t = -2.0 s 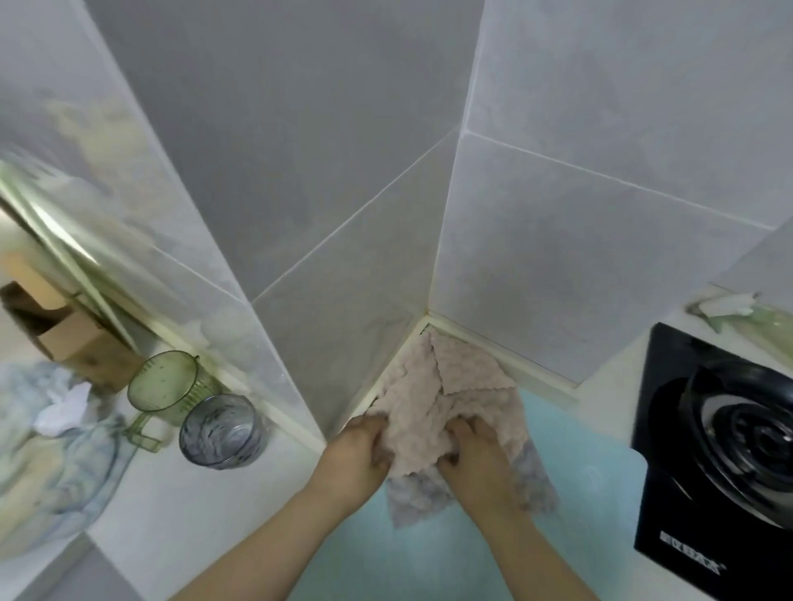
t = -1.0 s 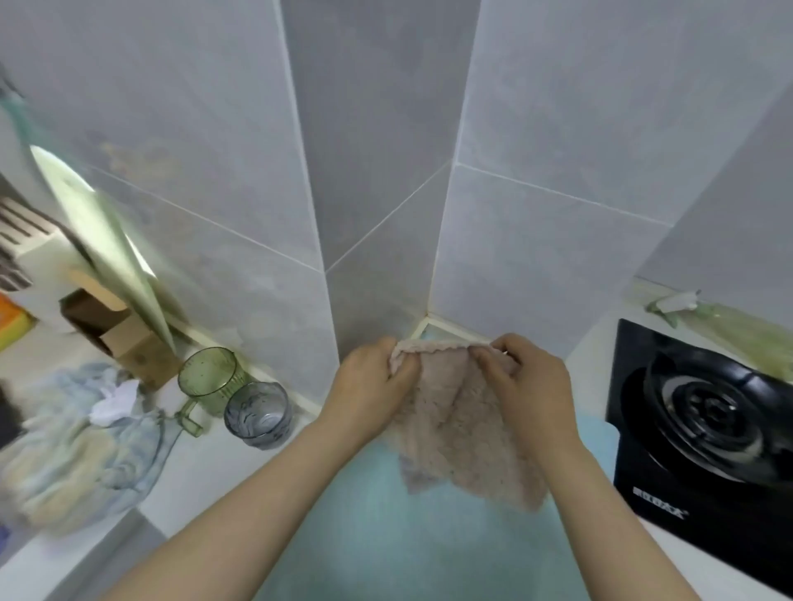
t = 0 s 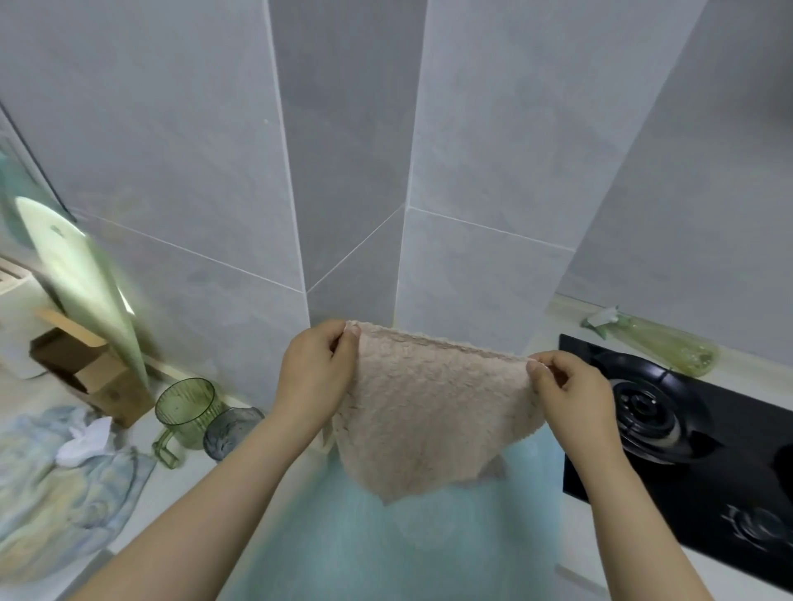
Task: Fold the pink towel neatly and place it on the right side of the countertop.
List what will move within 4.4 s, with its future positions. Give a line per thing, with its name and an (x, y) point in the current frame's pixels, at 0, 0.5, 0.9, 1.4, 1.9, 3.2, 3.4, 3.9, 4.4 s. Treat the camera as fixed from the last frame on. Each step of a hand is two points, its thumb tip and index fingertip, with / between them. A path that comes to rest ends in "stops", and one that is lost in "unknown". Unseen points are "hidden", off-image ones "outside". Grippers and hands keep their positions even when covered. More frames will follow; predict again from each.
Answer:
pink towel: (428, 409) (455, 422) (482, 487) (478, 522) (471, 514) (466, 510) (463, 500) (450, 467) (407, 455)
left hand: (351, 323)/(337, 356) (374, 334)/(358, 376) (450, 433)/(435, 472) (455, 496)/(456, 511) (450, 477)/(460, 480) (451, 449)/(458, 471) (440, 438)/(437, 462) (404, 406)/(412, 424) (403, 396)/(410, 408)
right hand: (537, 364)/(524, 365) (555, 372)/(549, 367) (541, 452)/(514, 446) (500, 507)/(520, 518) (497, 489)/(492, 483) (473, 461)/(486, 472) (482, 475)/(507, 486) (516, 458)/(517, 462) (493, 441)/(497, 389)

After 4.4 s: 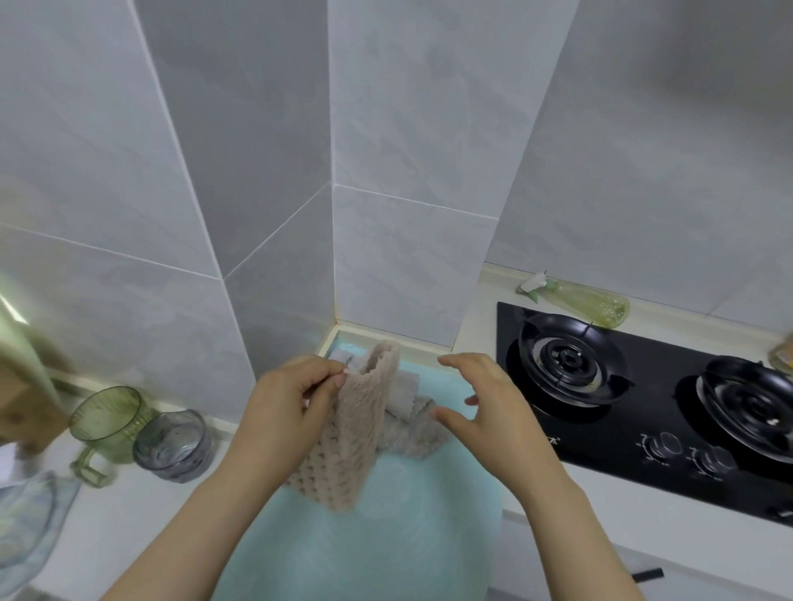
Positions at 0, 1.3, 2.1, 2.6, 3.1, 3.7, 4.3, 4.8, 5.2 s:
pink towel: (347, 431) (365, 432) (406, 416) (449, 384) (456, 382) (440, 388) (417, 398) (406, 391) (389, 412)
left hand: (339, 374)/(348, 385) (372, 361)/(383, 363) (379, 395)/(379, 405) (365, 416)/(365, 440) (339, 399)/(339, 413) (322, 379)/(319, 362) (308, 345)/(295, 367) (360, 358)/(354, 359) (373, 370)/(384, 361)
right hand: (430, 406)/(432, 356) (400, 369)/(392, 354) (418, 346)/(414, 352) (485, 306)/(485, 311) (540, 304)/(532, 309) (558, 323)/(550, 331) (542, 340)/(533, 347) (462, 353)/(470, 361) (405, 374)/(411, 369)

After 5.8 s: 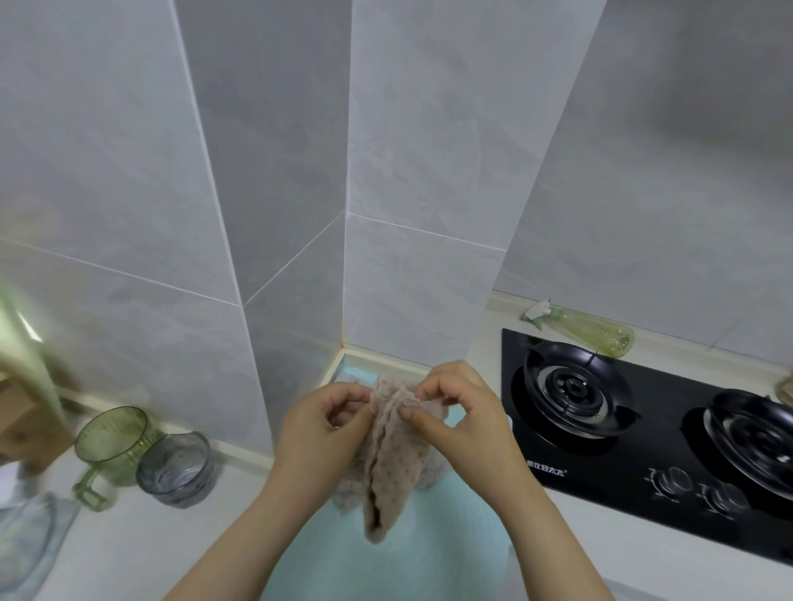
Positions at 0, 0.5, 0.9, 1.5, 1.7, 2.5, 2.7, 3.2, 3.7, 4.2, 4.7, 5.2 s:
pink towel: (392, 456) (394, 463) (386, 456) (395, 428) (399, 421) (418, 496) (498, 532) outside outside outside outside outside
left hand: (375, 404)/(382, 405) (388, 420)/(399, 411) (348, 402)/(359, 405) (383, 391)/(392, 362) (382, 381)/(390, 349) (385, 451)/(399, 419) (461, 494)/(475, 455) outside outside outside outside outside
right hand: (403, 408)/(414, 407) (400, 406)/(412, 408) (422, 410)/(424, 417) (455, 384)/(417, 397) (440, 379)/(403, 384) (473, 466)/(463, 482) (565, 529)/(562, 519) outside outside outside outside outside

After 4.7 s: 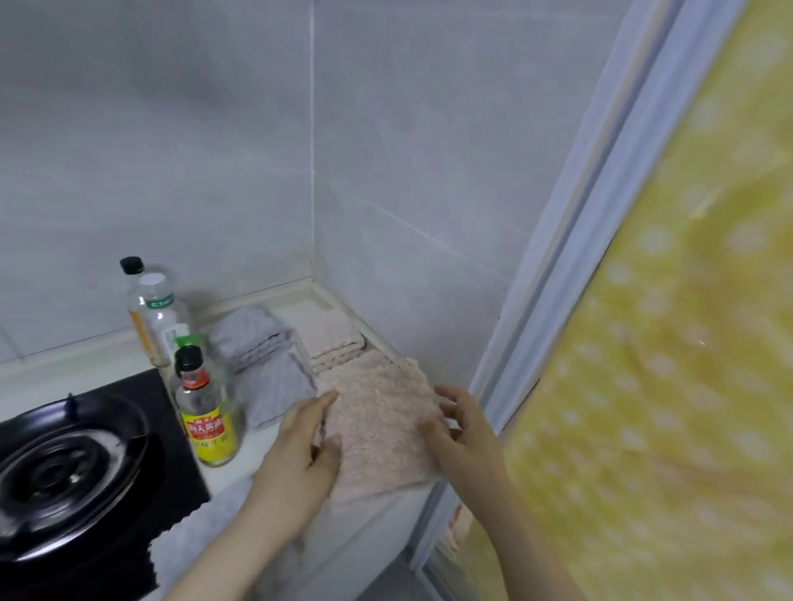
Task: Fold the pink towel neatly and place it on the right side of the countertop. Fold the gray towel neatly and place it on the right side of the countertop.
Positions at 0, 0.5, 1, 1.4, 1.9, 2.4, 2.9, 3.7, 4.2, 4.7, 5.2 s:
pink towel: (379, 429) (372, 337) (342, 318) (329, 319) (329, 321) (328, 325) (328, 325) hidden hidden hidden hidden
left hand: (334, 437)/(337, 392) (340, 345)/(335, 321) (324, 330)/(314, 308) (312, 331)/(302, 309) (311, 329)/(295, 311) (307, 314)/(304, 302) (156, 453)/(151, 426) unknown
right hand: (429, 414)/(427, 386) (398, 339)/(398, 324) (366, 324)/(357, 308) (352, 323)/(341, 306) (351, 321)/(345, 306) (337, 300)/(330, 288) (191, 394)/(177, 385) unknown

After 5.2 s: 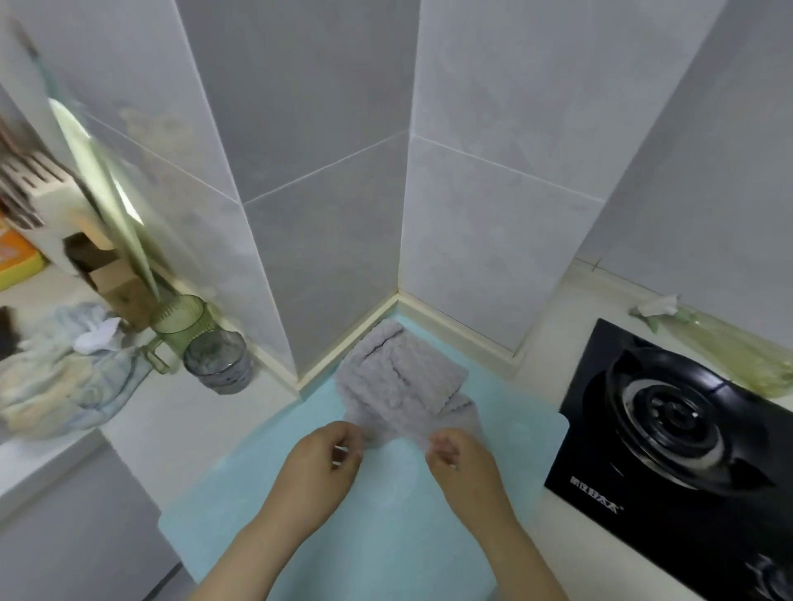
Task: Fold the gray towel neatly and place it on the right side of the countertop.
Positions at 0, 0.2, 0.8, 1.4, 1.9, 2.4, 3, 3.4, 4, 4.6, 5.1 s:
gray towel: (403, 384) (403, 384) (401, 386) (414, 362) (422, 344) (414, 356) (398, 368) (391, 383) (391, 388) (389, 342) (373, 363)
left hand: (354, 450)/(364, 448) (362, 448)/(368, 440) (367, 439)/(366, 435) (353, 318)/(359, 309) (340, 220)/(302, 251) (385, 241)/(375, 277) (383, 267)/(394, 275) (390, 278)/(399, 285) (406, 286)/(406, 297) (350, 245)/(349, 262) (349, 244)/(355, 257)
right hand: (427, 451)/(427, 443) (427, 449)/(429, 445) (442, 429)/(442, 439) (462, 367)/(462, 359) (525, 298)/(528, 328) (502, 304)/(470, 297) (413, 287)/(421, 286) (413, 286)/(408, 295) (416, 285)/(411, 298) (458, 312)/(455, 299) (462, 311)/(462, 319)

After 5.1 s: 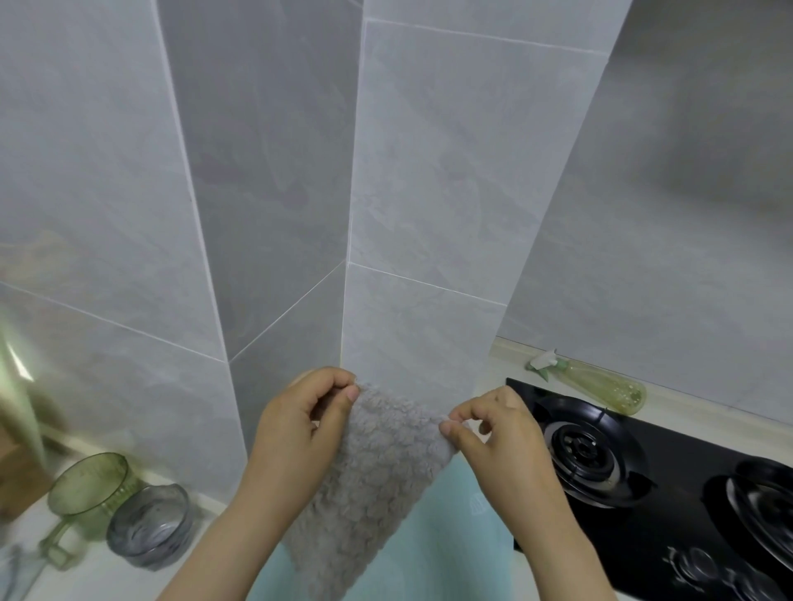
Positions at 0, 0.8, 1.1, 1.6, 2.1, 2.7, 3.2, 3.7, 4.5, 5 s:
gray towel: (365, 483) (395, 499) (396, 489) (421, 471) (447, 444) (441, 464) (444, 464) (428, 475) (408, 477) (400, 499)
left hand: (355, 389)/(362, 399) (399, 422)/(392, 415) (408, 423)/(391, 415) (398, 456)/(370, 470) (356, 458)/(347, 476) (351, 439)/(329, 455) (339, 434)/(334, 434) (329, 410)/(316, 428) (387, 437)/(394, 436) (389, 445)/(398, 445)
right hand: (444, 420)/(447, 428) (422, 397)/(421, 402) (422, 391)/(422, 402) (472, 359)/(471, 370) (536, 354)/(530, 363) (566, 386)/(556, 390) (569, 401)/(558, 408) (557, 406)/(546, 420) (427, 437)/(435, 436) (424, 454)/(418, 441)

